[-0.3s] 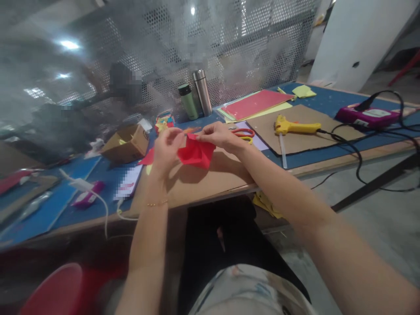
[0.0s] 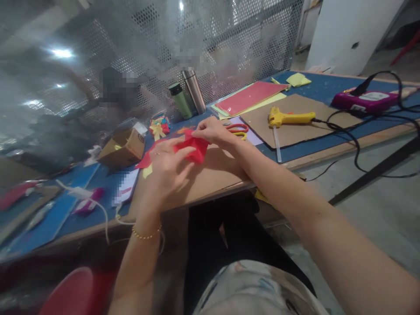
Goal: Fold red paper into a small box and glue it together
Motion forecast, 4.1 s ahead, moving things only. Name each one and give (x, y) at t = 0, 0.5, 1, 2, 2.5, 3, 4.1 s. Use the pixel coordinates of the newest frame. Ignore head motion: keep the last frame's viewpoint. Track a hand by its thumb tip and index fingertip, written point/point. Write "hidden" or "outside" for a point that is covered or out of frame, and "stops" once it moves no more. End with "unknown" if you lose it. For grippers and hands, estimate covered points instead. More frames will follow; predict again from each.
folded red paper: (196, 146) (196, 152) (197, 151) (198, 151) (197, 150) (192, 165) (167, 159)
left hand: (191, 161)/(194, 152) (201, 165)/(204, 152) (196, 165)/(202, 155) (201, 162)/(202, 160) (202, 162)/(203, 155) (190, 155)/(186, 157) (161, 154)/(161, 154)
right hand: (193, 136)/(198, 139) (193, 141)/(198, 143) (192, 139)/(198, 143) (192, 140)/(200, 142) (193, 141)/(199, 143) (184, 152)/(194, 152) (183, 164)/(188, 163)

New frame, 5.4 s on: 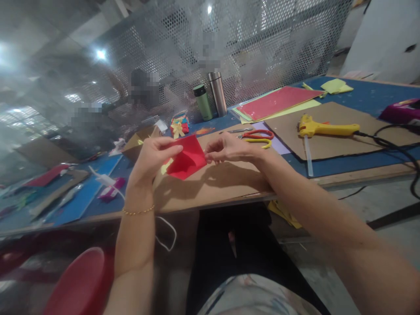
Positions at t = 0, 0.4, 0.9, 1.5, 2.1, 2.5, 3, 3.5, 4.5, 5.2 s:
folded red paper: (187, 157) (188, 157) (188, 159) (187, 160) (188, 157) (188, 154) (188, 156) (191, 159) (216, 169) (210, 163)
left hand: (182, 149)/(181, 151) (183, 150)/(182, 151) (183, 151)/(183, 153) (182, 152)/(182, 153) (183, 151)/(182, 151) (181, 147)/(181, 146) (183, 148)/(182, 149) (189, 151)/(187, 155) (206, 159)/(199, 167) (194, 176)/(197, 177)
right hand: (206, 161)/(211, 163) (210, 163)/(212, 164) (207, 162)/(212, 164) (213, 163)/(211, 165) (207, 162)/(211, 164) (201, 166)/(199, 161) (201, 168)/(208, 163) (200, 157)/(201, 155) (203, 159)/(215, 160) (203, 149)/(210, 149)

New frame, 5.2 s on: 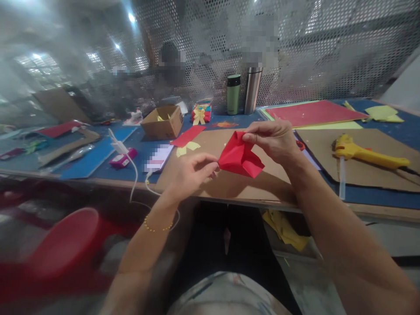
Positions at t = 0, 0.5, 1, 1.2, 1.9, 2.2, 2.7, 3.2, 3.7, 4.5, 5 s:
folded red paper: (240, 156) (242, 160) (240, 162) (240, 164) (238, 173) (236, 173) (236, 170) (238, 164) (243, 149) stops
left hand: (219, 165)/(219, 166) (222, 169)/(222, 174) (216, 169)/(214, 177) (217, 171)/(214, 179) (230, 163)/(226, 142) (228, 168)/(240, 154) (233, 162)/(229, 163) (232, 180)/(230, 160) (235, 150)/(231, 150) (231, 150)/(226, 147) (231, 152)/(227, 148)
right hand: (238, 139)/(241, 141) (237, 142)/(240, 144) (233, 146)/(236, 149) (231, 149)/(235, 152) (227, 159)/(233, 162) (226, 160)/(233, 164) (227, 156)/(231, 160) (229, 149)/(237, 154) (236, 138)/(243, 142) (232, 139)/(243, 145) (235, 134)/(243, 145)

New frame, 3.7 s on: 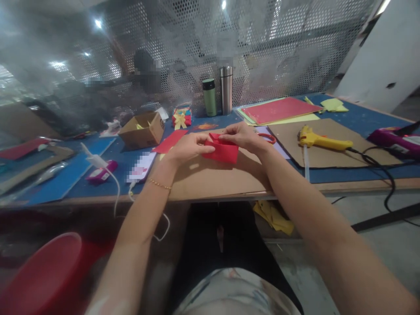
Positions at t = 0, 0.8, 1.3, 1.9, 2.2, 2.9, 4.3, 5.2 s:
folded red paper: (222, 150) (219, 151) (220, 152) (220, 154) (220, 153) (220, 155) (218, 151) (210, 138)
left hand: (215, 152)/(211, 151) (212, 152)/(207, 149) (213, 153)/(208, 150) (213, 153)/(209, 151) (214, 151)/(209, 151) (213, 152)/(209, 154) (211, 149)/(208, 147) (208, 139)/(206, 135)
right hand: (214, 140)/(222, 143) (211, 142)/(222, 145) (212, 137)/(223, 146) (212, 146)/(224, 147) (213, 146)/(220, 148) (215, 149)/(218, 149) unknown

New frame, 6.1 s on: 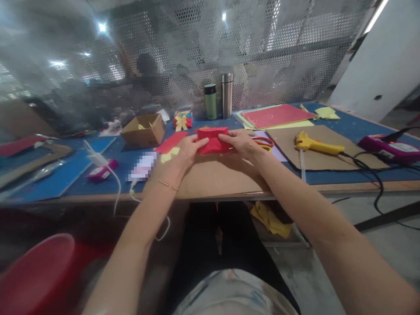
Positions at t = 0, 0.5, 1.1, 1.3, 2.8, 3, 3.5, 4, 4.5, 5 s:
folded red paper: (213, 141) (213, 140) (213, 142) (213, 144) (213, 147) (213, 147) (212, 147) (213, 145) (213, 145) (211, 155)
left hand: (211, 140)/(209, 136) (212, 139)/(210, 135) (211, 140)/(210, 136) (211, 142)/(210, 138) (203, 147)/(209, 139) (205, 145)/(209, 138) (204, 142)/(208, 140) (205, 141)/(210, 136) (206, 141)/(211, 136) (211, 146)/(211, 152)
right hand: (213, 137)/(216, 140) (213, 138)/(216, 140) (214, 140)/(216, 141) (213, 133)/(217, 140) (221, 142)/(213, 140) (222, 142)/(212, 139) (220, 142)/(212, 141) (220, 135)/(214, 136) (216, 140)/(220, 145) (213, 148)/(221, 153)

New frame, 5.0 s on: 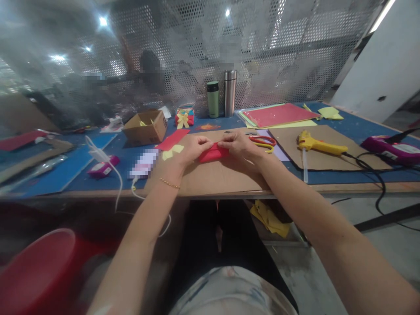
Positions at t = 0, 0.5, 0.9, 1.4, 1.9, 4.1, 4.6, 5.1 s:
folded red paper: (213, 153) (212, 151) (214, 150) (214, 151) (214, 152) (215, 152) (215, 148) (216, 145)
left hand: (213, 144)/(213, 150) (210, 142)/(210, 147) (211, 142)/(211, 147) (213, 135)/(205, 148) (212, 139)/(203, 149) (211, 144)/(209, 151) (210, 139)/(206, 146) (209, 136)/(203, 144)

